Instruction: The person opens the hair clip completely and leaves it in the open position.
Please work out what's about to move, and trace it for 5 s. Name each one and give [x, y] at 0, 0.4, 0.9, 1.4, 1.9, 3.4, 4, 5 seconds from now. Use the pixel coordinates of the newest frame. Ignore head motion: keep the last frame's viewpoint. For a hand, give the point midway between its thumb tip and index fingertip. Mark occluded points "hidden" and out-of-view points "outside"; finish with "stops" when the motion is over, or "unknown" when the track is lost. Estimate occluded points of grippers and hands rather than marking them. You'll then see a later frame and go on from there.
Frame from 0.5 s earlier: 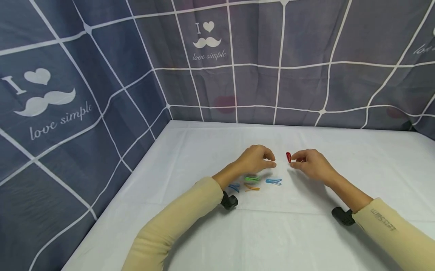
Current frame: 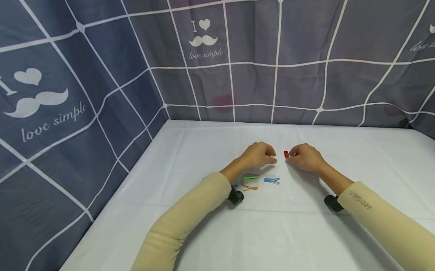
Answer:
red snap hair clip: [286, 154] [281, 157] [280, 162] [278, 162] [279, 163] [267, 184] [267, 185] [273, 186]
left hand: [276, 160] [275, 159] [276, 162] [275, 164] [274, 165] [260, 188] [262, 189] [267, 191]
right hand: [288, 158] [287, 160] [285, 164] [284, 165] [284, 167] [271, 189] [270, 190] [277, 190]

